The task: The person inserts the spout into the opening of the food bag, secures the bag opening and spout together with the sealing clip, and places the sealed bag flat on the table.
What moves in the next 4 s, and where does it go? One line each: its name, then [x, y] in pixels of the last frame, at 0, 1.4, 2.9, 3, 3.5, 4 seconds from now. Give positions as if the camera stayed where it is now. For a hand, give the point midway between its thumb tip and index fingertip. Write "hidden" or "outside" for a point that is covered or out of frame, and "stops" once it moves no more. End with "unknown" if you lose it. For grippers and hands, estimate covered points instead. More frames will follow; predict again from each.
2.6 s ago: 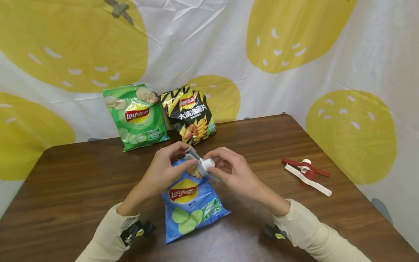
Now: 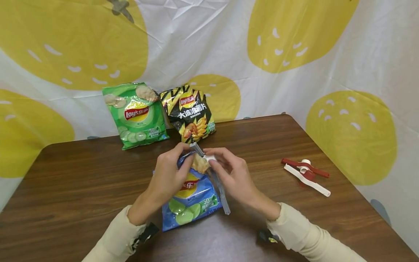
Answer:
white spout: [209, 159] [225, 172] [219, 190] [219, 190] [210, 170] [207, 167]
left hand: [199, 151] [196, 150] [201, 164] [200, 164] [203, 169] [207, 171]
right hand: [210, 157] [222, 159] [211, 171] [214, 168] [213, 168] [208, 163]

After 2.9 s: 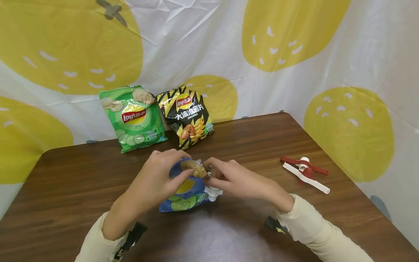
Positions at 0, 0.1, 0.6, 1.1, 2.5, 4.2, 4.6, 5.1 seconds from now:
blue Lay's chip bag: [187, 188] [185, 190] [184, 192] [186, 194] [184, 189] [164, 192] stops
grey sealing clip: [206, 168] [206, 168] [206, 168] [206, 168] [206, 168] [208, 189] [207, 185] [210, 172]
white spout: [213, 192] [213, 192] [206, 171] [203, 167] [189, 161] [168, 157] stops
left hand: [197, 164] [196, 165] [200, 170] [203, 172] [190, 164] [168, 159] stops
right hand: [208, 172] [211, 169] [209, 168] [205, 163] [207, 162] [218, 180] [220, 179] [224, 172]

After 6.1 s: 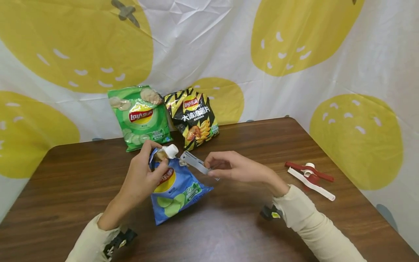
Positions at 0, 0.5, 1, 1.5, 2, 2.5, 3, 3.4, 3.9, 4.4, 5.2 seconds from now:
blue Lay's chip bag: [175, 186] [188, 196] [192, 199] [194, 206] [191, 206] [186, 208] [181, 212] [183, 208] [183, 205] [181, 209] [188, 185]
grey sealing clip: [198, 164] [184, 166] [183, 163] [188, 166] [191, 164] [192, 167] [192, 174] [197, 171] [196, 170] [194, 173] [206, 156]
white spout: [170, 151] [186, 157] [192, 158] [198, 165] [199, 166] [201, 169] [200, 174] [203, 171] hidden hidden hidden
left hand: [170, 154] [184, 161] [189, 161] [196, 167] [195, 169] [191, 161] [196, 164] [201, 163] [198, 152] [196, 155] [171, 156]
right hand: [210, 171] [197, 172] [199, 169] [194, 173] [196, 171] [198, 175] [194, 171] [199, 168] [198, 169] [196, 171] [207, 156]

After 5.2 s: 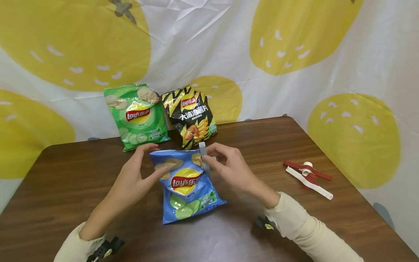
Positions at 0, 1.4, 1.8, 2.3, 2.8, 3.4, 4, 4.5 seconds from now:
blue Lay's chip bag: [187, 185] [213, 169] [229, 153] [250, 133] [253, 131] stops
grey sealing clip: [204, 156] [230, 147] [245, 133] [262, 120] [263, 123] stops
white spout: hidden [236, 149] [250, 133] [268, 120] [267, 124] stops
left hand: [169, 156] [201, 162] [213, 150] [193, 145] [187, 136] [185, 134] [187, 140] [183, 140]
right hand: [206, 156] [233, 169] [248, 153] [266, 135] [268, 127] [221, 116] [211, 128] [211, 135]

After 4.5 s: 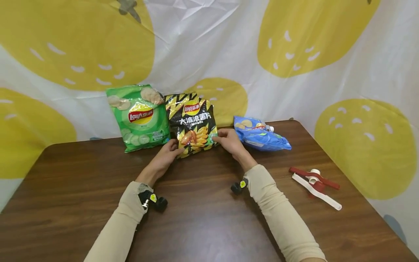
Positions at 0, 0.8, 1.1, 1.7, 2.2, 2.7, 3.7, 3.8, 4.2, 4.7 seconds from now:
black and yellow Lay's chip bag: [192, 124] [192, 127] [193, 129] [198, 158] [203, 178] [203, 181] [202, 177] stops
white sealing clip: [316, 192] [316, 192] [316, 192] [316, 192] [316, 192] [317, 198] [313, 205] [303, 211] [251, 240] [201, 241]
red spout: [319, 187] [319, 187] [319, 187] [319, 187] [319, 187] [315, 189] [306, 193] [295, 199] [253, 222] [210, 216]
left hand: [186, 142] [188, 144] [189, 147] [191, 178] [193, 198] [184, 203] [253, 201] [253, 200] [231, 212] [202, 211]
right hand: [215, 137] [219, 137] [220, 138] [224, 166] [228, 181] [290, 166] [295, 192] [287, 196] [249, 219] [207, 212]

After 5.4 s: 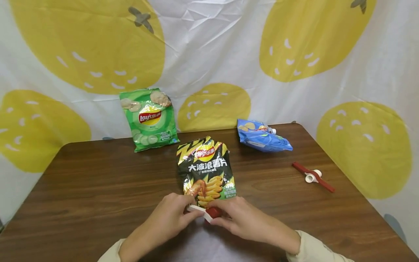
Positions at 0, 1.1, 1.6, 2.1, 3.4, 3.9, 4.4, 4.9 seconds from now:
black and yellow Lay's chip bag: [206, 172] [206, 172] [206, 172] [206, 172] [207, 175] [203, 160] [188, 145] [198, 154]
white sealing clip: [205, 214] [205, 216] [214, 218] [210, 225] stops
red spout: [213, 213] [215, 215] [217, 210] [217, 214] [231, 155] [227, 153] [229, 147] [231, 131]
left hand: [203, 209] [205, 202] [208, 208] [203, 222] [186, 151] [181, 142] [174, 134] [182, 138]
right hand: [211, 212] [215, 215] [221, 211] [216, 209] [230, 149] [231, 147] [229, 140] [232, 130]

